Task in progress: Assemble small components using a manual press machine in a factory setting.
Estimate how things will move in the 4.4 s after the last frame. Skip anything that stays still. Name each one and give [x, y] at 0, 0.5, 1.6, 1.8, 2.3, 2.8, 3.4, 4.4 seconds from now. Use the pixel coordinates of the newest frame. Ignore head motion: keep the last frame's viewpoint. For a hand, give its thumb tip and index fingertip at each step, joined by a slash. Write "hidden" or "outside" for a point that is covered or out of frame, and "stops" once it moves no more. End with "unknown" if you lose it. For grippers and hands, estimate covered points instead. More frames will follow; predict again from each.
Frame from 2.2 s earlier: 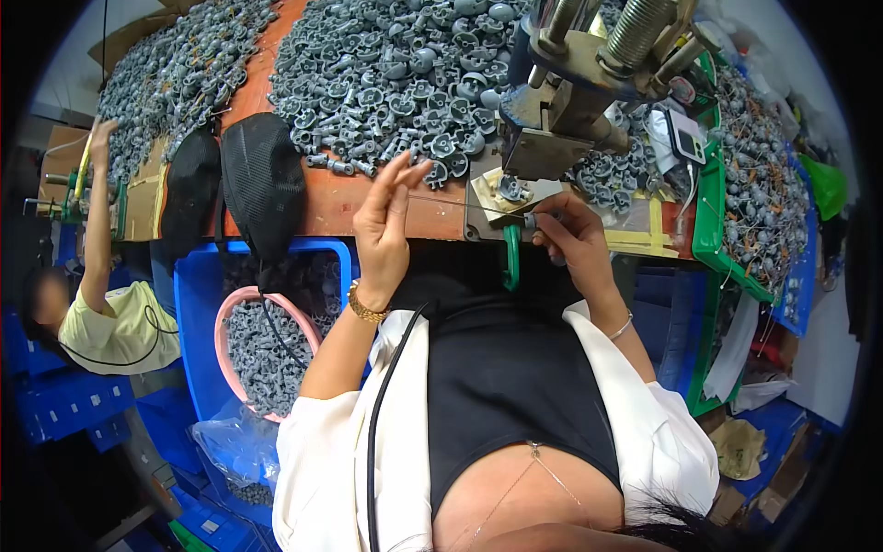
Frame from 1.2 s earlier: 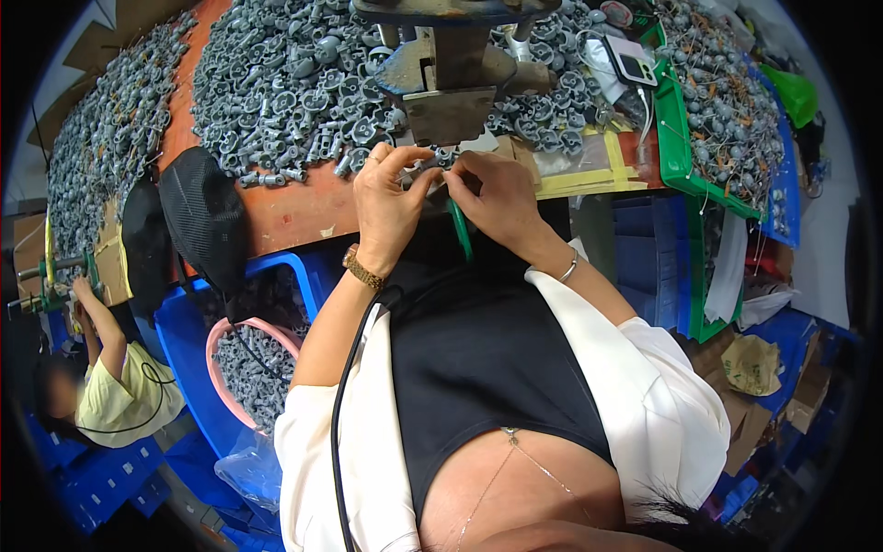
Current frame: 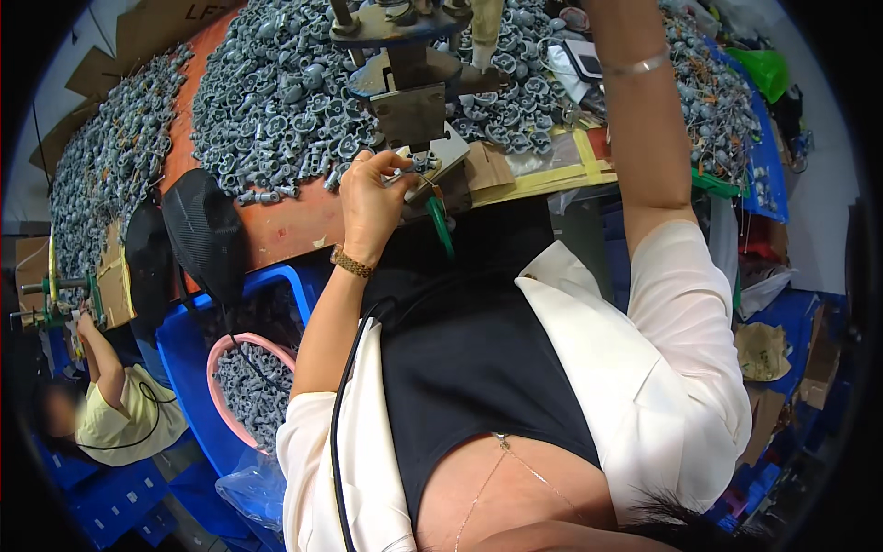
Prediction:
tape-wrapped press lever with red knob: [486, 28] [510, 190] outside stops
grey plastic piece with cord: [411, 174] [418, 171] [471, 178] [250, 126] hidden hidden hidden hidden
left hand: [411, 178]/[403, 165] [414, 177]/[406, 163] [432, 200]/[451, 220] [182, 137]/[200, 112] [265, 122]/[257, 110] [305, 68]/[294, 52] [310, 84]/[296, 67] [292, 77]/[282, 71]

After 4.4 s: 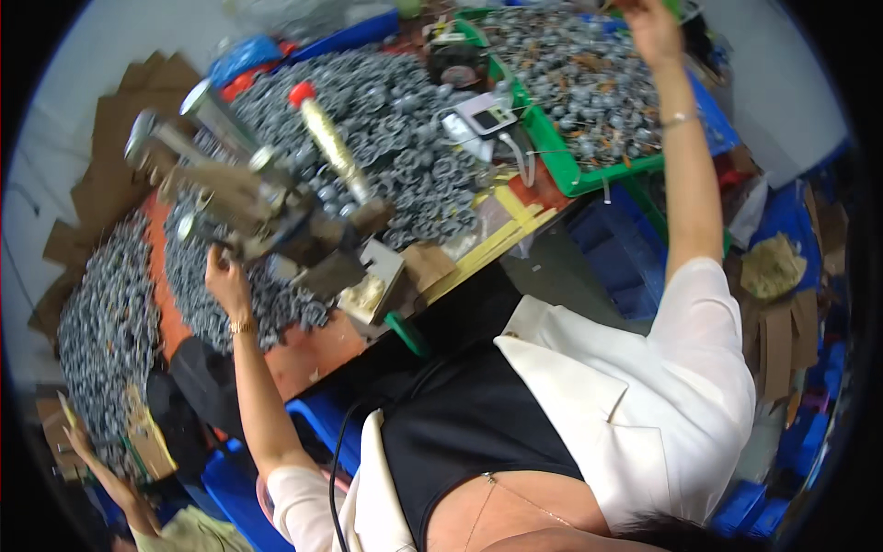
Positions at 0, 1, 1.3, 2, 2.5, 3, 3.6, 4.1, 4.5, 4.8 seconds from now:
grey ball with cord: hidden [409, 360] [411, 332] [375, 330] [363, 330] [363, 325] [363, 330] [358, 319] [354, 306] [355, 306]
grey plastic half shell: hidden hidden hidden [287, 310] [327, 322] [354, 321] [371, 324] [356, 318] [353, 303] [354, 303]
left hand: [239, 252]/[229, 247] [360, 314]/[350, 300] [264, 282]/[254, 266] [289, 311]/[285, 305] [325, 330]/[318, 311] [363, 342]/[362, 327] [306, 344]/[283, 335] [359, 331]/[349, 323] [351, 313]/[342, 304] [353, 313]/[345, 306]
right hand: outside [424, 341]/[429, 347] [416, 330]/[427, 338] [379, 332]/[384, 340] [365, 332]/[380, 336] [368, 321]/[368, 331] [372, 315]/[372, 312] [361, 323]/[362, 312] [365, 308]/[374, 302] [368, 309]/[380, 303]

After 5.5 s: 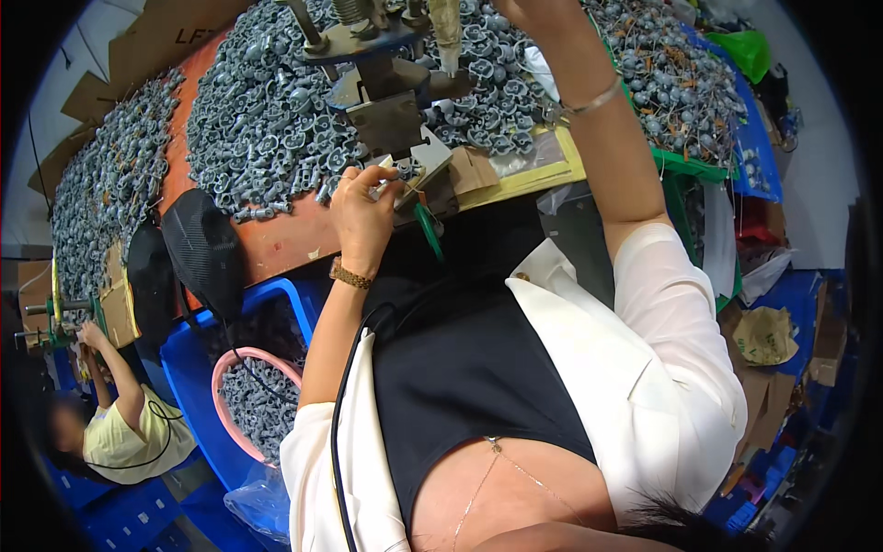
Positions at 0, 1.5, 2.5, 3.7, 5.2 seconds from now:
tape-wrapped press lever with red knob: [446, 30] [436, 3] stops
grey ball with cord: hidden hidden hidden [708, 14] [488, 275]
grey plastic half shell: hidden hidden hidden [409, 152] [403, 172]
left hand: [398, 185]/[391, 172] [162, 158]/[157, 155] [295, 54]/[285, 48] [424, 162]/[412, 150] [311, 188]/[309, 173]
right hand: outside [653, 32]/[644, 35] [623, 12]/[632, 27] outside/[715, 1] [496, 233]/[485, 232]

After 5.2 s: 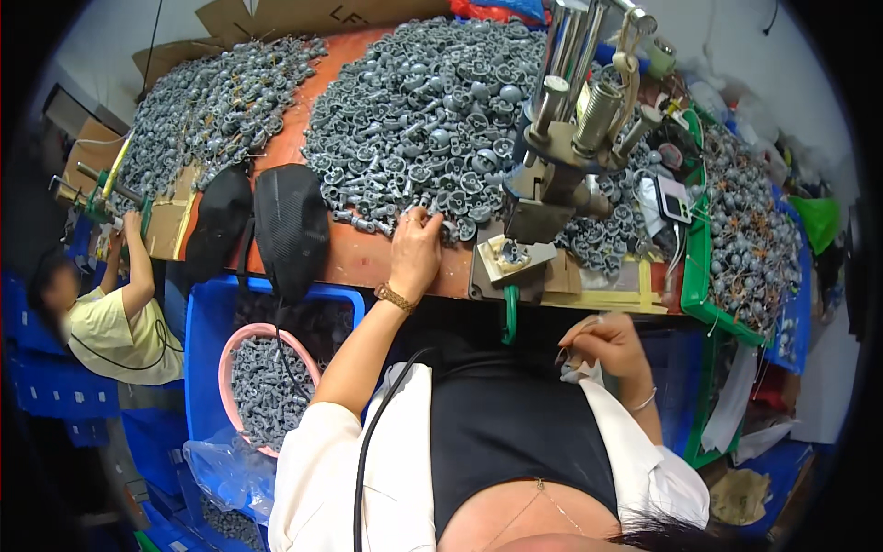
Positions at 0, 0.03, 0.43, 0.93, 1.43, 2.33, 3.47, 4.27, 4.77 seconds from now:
tape-wrapped press lever with red knob: [595, 117] [595, 117] [595, 117] [595, 117] [595, 117] [595, 117] [626, 120] [599, 165] [599, 165]
grey ball with cord: [568, 364] [568, 362] [576, 335] [528, 263] [513, 269] [536, 289] [525, 254] [540, 246] [547, 283]
grey plastic half shell: hidden hidden hidden [491, 235] [502, 261] [520, 271] [519, 248] [538, 239] [532, 278]
left hand: [435, 227]/[439, 214] [436, 228]/[441, 216] [427, 218]/[428, 205] [487, 242]/[490, 225] [499, 255]/[506, 244] [526, 282]/[527, 260] [530, 255]/[530, 243] [510, 249]/[535, 233] [505, 269]/[505, 286]
right hand: [587, 335]/[579, 331] [580, 340]/[574, 343] [578, 331]/[564, 329] [533, 267]/[538, 269] [523, 273]/[529, 277] [531, 270]/[530, 263] [656, 146]/[663, 119] [750, 208]/[752, 214] [811, 181]/[805, 176]

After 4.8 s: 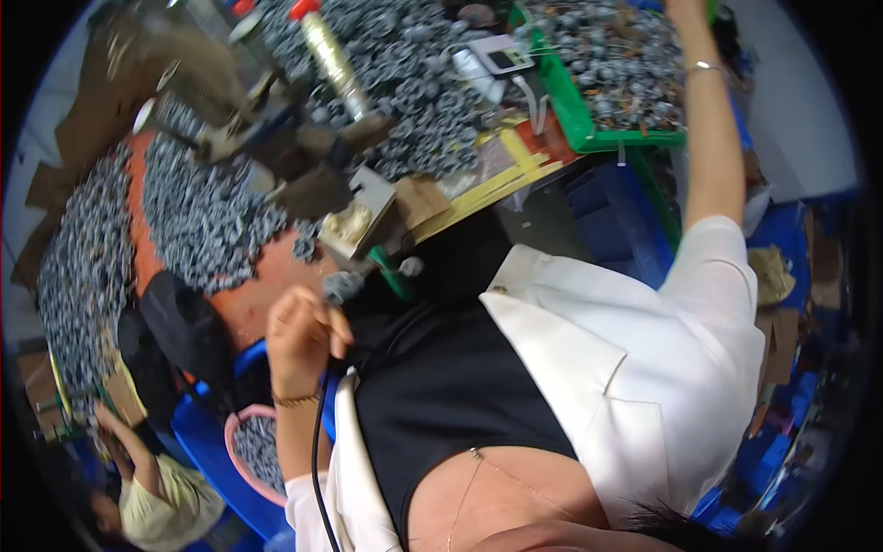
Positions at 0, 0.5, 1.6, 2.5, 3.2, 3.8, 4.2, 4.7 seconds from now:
grey ball with cord: hidden [687, 32] [399, 269] [347, 253] [348, 262] [363, 269] [353, 242] [366, 254]
grey plastic half shell: hidden hidden hidden [292, 236] [333, 258] [350, 264] [358, 236] [334, 230]
left hand: [302, 303]/[319, 314] [223, 254]/[216, 241] [353, 233]/[334, 216] [278, 245]/[285, 234] [311, 255]/[329, 247] [354, 269]/[346, 246] [252, 270]/[241, 252] [335, 246]/[324, 235]
right hand: outside outside [434, 256]/[436, 255] [357, 255]/[367, 252] [356, 261]/[366, 258] [360, 254]/[357, 258] [364, 234]/[365, 227] [355, 238]/[358, 232]

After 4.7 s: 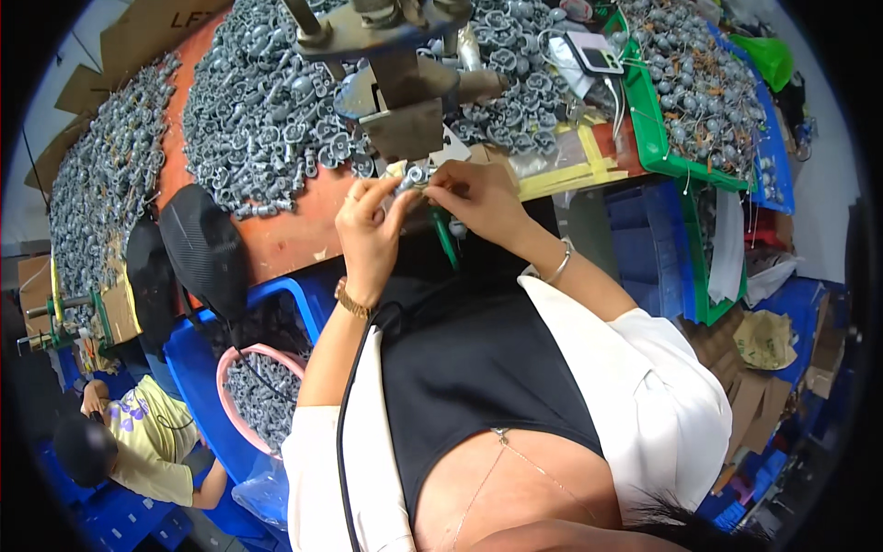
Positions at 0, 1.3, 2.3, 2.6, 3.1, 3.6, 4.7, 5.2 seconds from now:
tape-wrapped press lever with red knob: [469, 48] [564, 197] [463, 55] stops
grey ball with cord: [441, 210] [434, 176] hidden hidden hidden hidden hidden hidden
grey ball with cord: hidden hidden hidden [605, 179] [486, 269] [473, 253] [427, 211] [443, 181]
grey plastic half shell: hidden hidden [286, 146] [352, 161] [415, 177] stops
grey plastic half shell: hidden hidden hidden hidden hidden hidden [408, 205] [443, 180]
left hand: [410, 194]/[401, 180] [427, 181]/[411, 176] [299, 142]/[283, 137] [355, 172]/[344, 149] [411, 188]/[405, 171] [311, 169]/[304, 152] [407, 215]/[406, 191] [326, 197]/[322, 178]
right hand: [434, 191]/[437, 185] [601, 205]/[626, 155] unknown

